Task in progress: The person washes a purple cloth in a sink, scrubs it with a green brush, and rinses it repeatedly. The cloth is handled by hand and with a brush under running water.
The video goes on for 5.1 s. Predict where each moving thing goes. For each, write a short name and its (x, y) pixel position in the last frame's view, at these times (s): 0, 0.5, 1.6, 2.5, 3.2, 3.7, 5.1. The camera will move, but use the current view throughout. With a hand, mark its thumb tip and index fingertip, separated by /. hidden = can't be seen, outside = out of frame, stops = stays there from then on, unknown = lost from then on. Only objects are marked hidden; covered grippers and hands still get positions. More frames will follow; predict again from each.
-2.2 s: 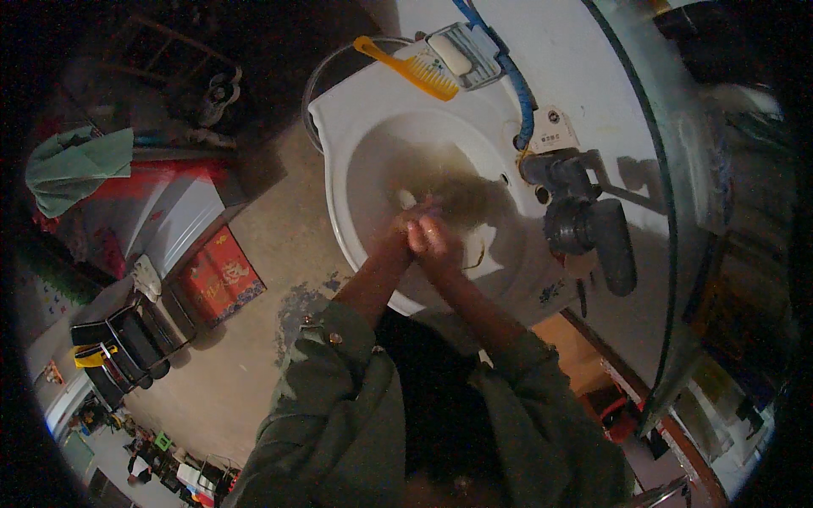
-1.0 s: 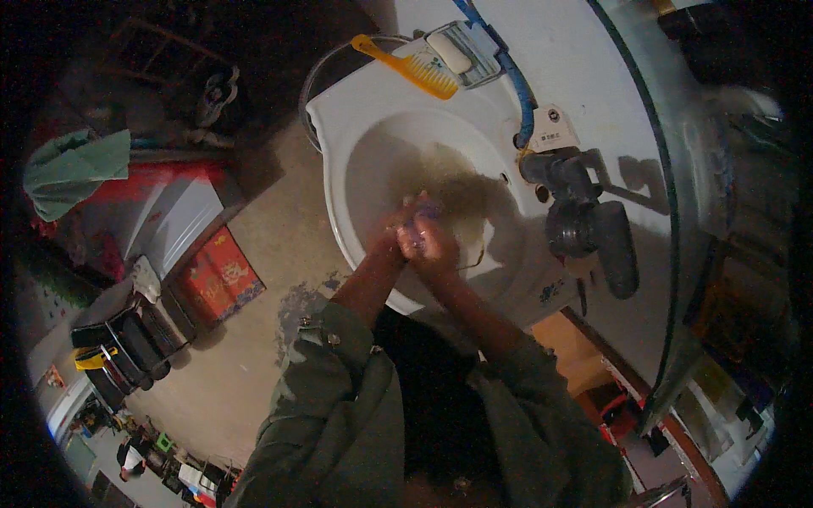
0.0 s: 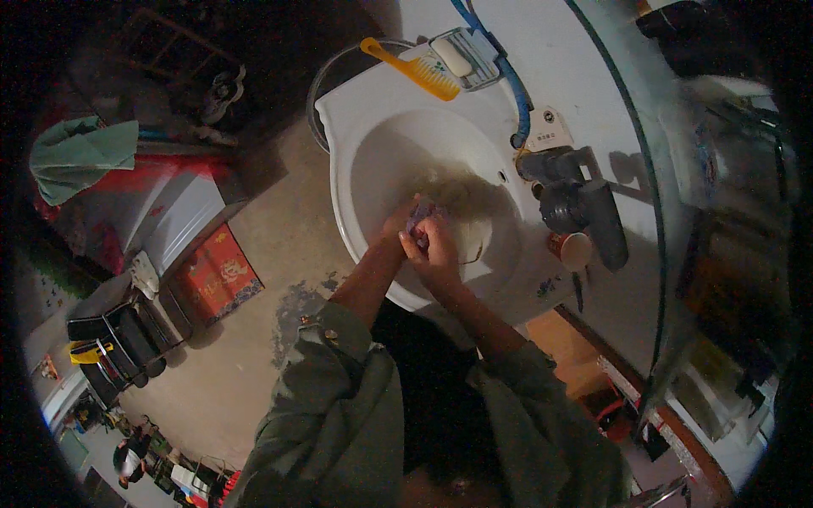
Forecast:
purple cloth: (422, 218) (462, 221) (435, 206) (429, 220) (343, 304) (218, 405) (207, 449)
left hand: (438, 229)/(439, 208) (466, 238)/(464, 206) (391, 180)/(422, 180) (330, 202)/(360, 202) (320, 314)/(331, 289) (205, 415)/(198, 408) (200, 458)/(200, 454)
right hand: (404, 236)/(417, 233) (458, 230)/(451, 211) (470, 199)/(467, 191) (445, 214)/(422, 199) (363, 270)/(361, 245) (192, 384)/(182, 369) (187, 439)/(194, 432)

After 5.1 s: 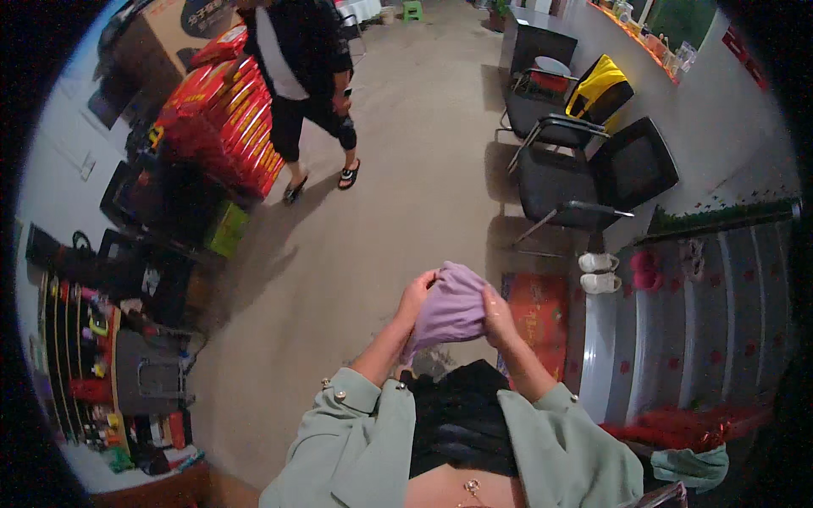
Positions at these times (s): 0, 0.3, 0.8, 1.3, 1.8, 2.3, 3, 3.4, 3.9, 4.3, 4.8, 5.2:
purple cloth: (450, 306) (533, 200) (398, 121) (403, 47) (400, 26) (395, 3) outside outside outside outside outside outside
left hand: (449, 286)/(450, 278) (454, 213)/(467, 221) (424, 113)/(413, 111) (416, 42)/(415, 41) (409, 24)/(407, 23) (404, 2)/(403, 2) outside outside outside outside outside outside
right hand: (485, 284)/(474, 284) (542, 193)/(530, 196) (433, 110)/(424, 110) (563, 184)/(562, 188) (493, 70)/(493, 73) (493, 69)/(496, 73) (487, 32)/(486, 34) (476, 21)/(478, 24) (499, 30)/(500, 30) outside (480, 4)/(480, 6) outside

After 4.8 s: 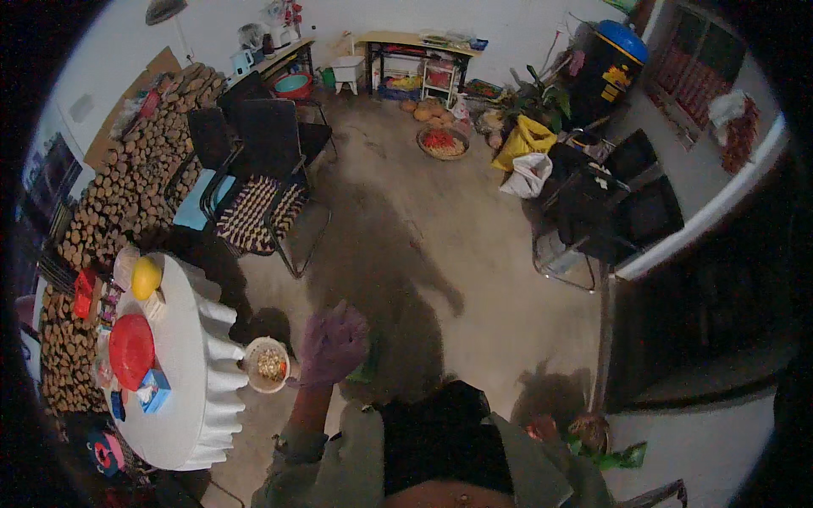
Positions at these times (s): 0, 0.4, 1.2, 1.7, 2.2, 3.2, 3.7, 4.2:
purple cloth: (334, 344) (376, 248) (359, 116) (363, 92) (337, 70) (323, 48) (306, 54) (311, 50)
left hand: (357, 339)/(358, 332) (394, 239)/(390, 234) (369, 109)/(369, 111) (352, 89)/(359, 87) (329, 70)/(334, 69) (321, 49)/(322, 49) (309, 53)/(305, 53) (313, 51)/(310, 51)
right hand: (540, 410)/(538, 412) (555, 313)/(556, 315) (516, 195)/(519, 201) (467, 109)/(469, 111) (419, 93)/(420, 95) (348, 63)/(347, 66) (339, 58)/(340, 59) (328, 72)/(325, 72)

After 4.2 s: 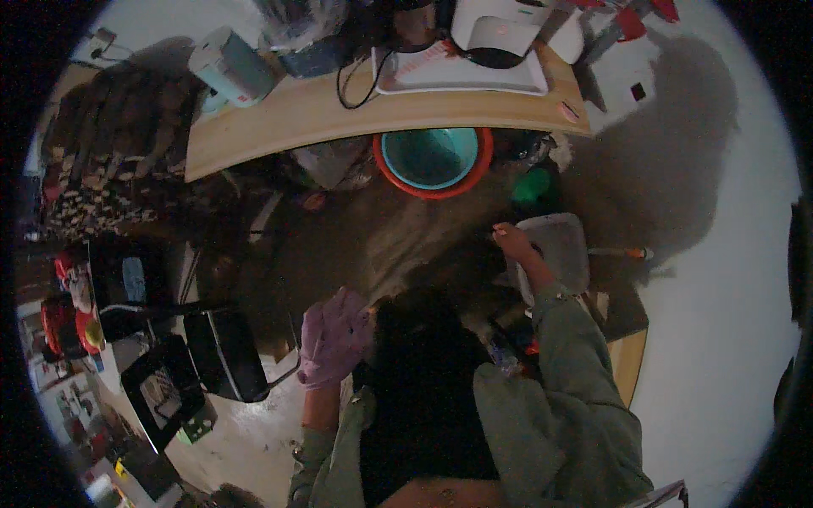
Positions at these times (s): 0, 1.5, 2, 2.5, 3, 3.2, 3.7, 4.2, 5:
purple cloth: (334, 338) (265, 358) (279, 336) (266, 323) (226, 312) (234, 311) (228, 350) (238, 407) (236, 441)
green scrub brush: hidden hidden hidden hidden (230, 295) (213, 278) (185, 309) (210, 374) (232, 455)
left hand: (366, 317)/(363, 307) (272, 339)/(265, 329) (282, 319)/(287, 319) (266, 307)/(276, 303) (217, 300)/(221, 280) (219, 293)/(222, 273) (206, 325)/(201, 306) (214, 385)/(202, 354) (226, 450)/(207, 411)
right hand: (493, 235)/(490, 224) (341, 202)/(342, 197) (314, 181)/(315, 176) (306, 178)/(308, 175) (232, 301)/(221, 296) (214, 283)/(206, 276) (187, 318)/(175, 304) (217, 385)/(195, 367) (238, 464)/(219, 451)

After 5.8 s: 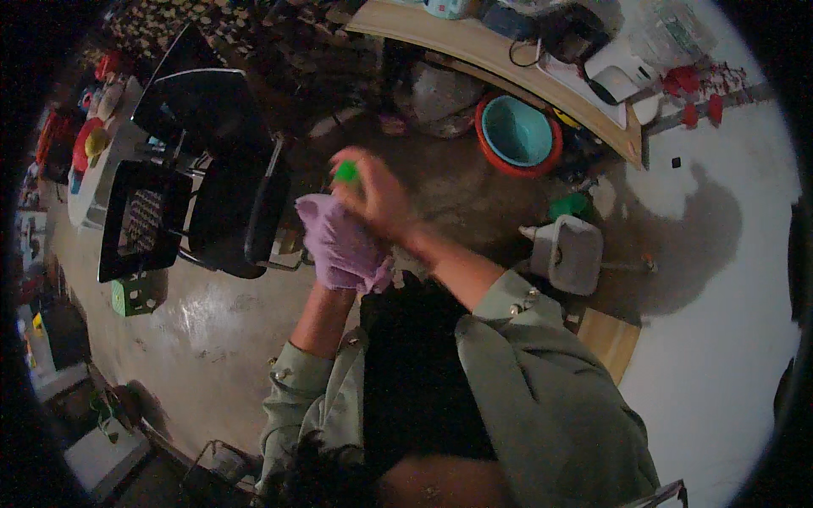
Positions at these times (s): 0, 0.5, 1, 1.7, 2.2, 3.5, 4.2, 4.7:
purple cloth: (343, 245) (338, 242) (320, 229) (320, 238) (327, 252) (302, 220) (326, 243) (331, 246)
green scrub brush: (347, 173) (422, 165) (309, 237) (283, 239) (282, 203) (254, 250) (269, 152) (284, 162)
left hand: (326, 204)/(354, 178) (366, 253)/(370, 211) (287, 200)/(331, 164) (278, 207)/(288, 183) (288, 197)/(304, 174) (269, 203)/(280, 179) (289, 214)/(306, 197) (293, 214)/(312, 193)
right hand: (337, 192)/(340, 163) (401, 173)/(381, 168) (295, 253)/(276, 231) (283, 253)/(263, 236) (277, 216)/(264, 190) (265, 260)/(240, 245) (265, 179)/(255, 155) (287, 172)/(279, 153)

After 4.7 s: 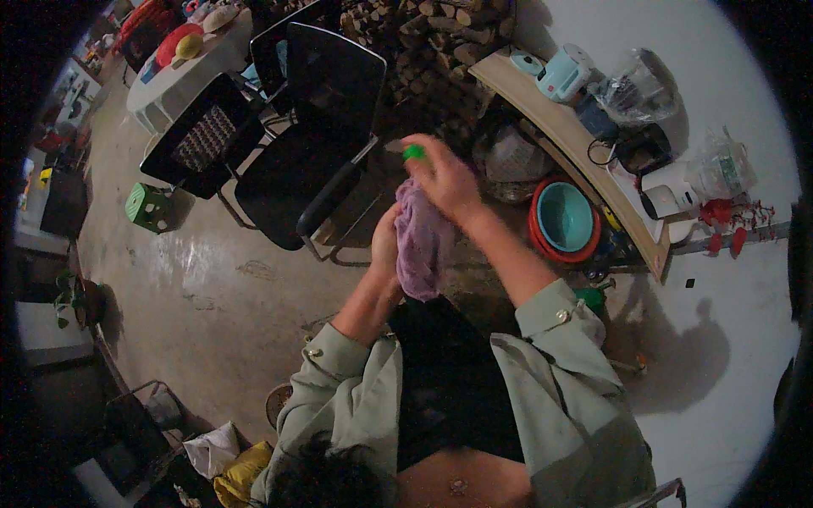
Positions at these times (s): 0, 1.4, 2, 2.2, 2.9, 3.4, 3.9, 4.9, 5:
purple cloth: (423, 241) (415, 198) (406, 193) (420, 230) (425, 212) (443, 187) (402, 238) (393, 243) (392, 243)
green scrub brush: (413, 154) (376, 224) (357, 254) (412, 144) (446, 163) (445, 137) (381, 203) (416, 179) (411, 194)
left hand: (402, 200)/(428, 190) (403, 194)/(418, 180) (394, 186)/(411, 173) (404, 191)/(420, 180) (396, 195)/(422, 185) (382, 187)/(409, 183) (373, 189)/(406, 161) (388, 182)/(418, 170) (387, 184)/(415, 170)
right hand: (412, 163)/(411, 145) (378, 238)/(366, 213) (367, 257)/(351, 237) (396, 171)/(395, 144) (443, 161)/(429, 163) (435, 148)/(411, 138) (384, 201)/(372, 166) (403, 181)/(402, 147) (408, 203)/(397, 174)

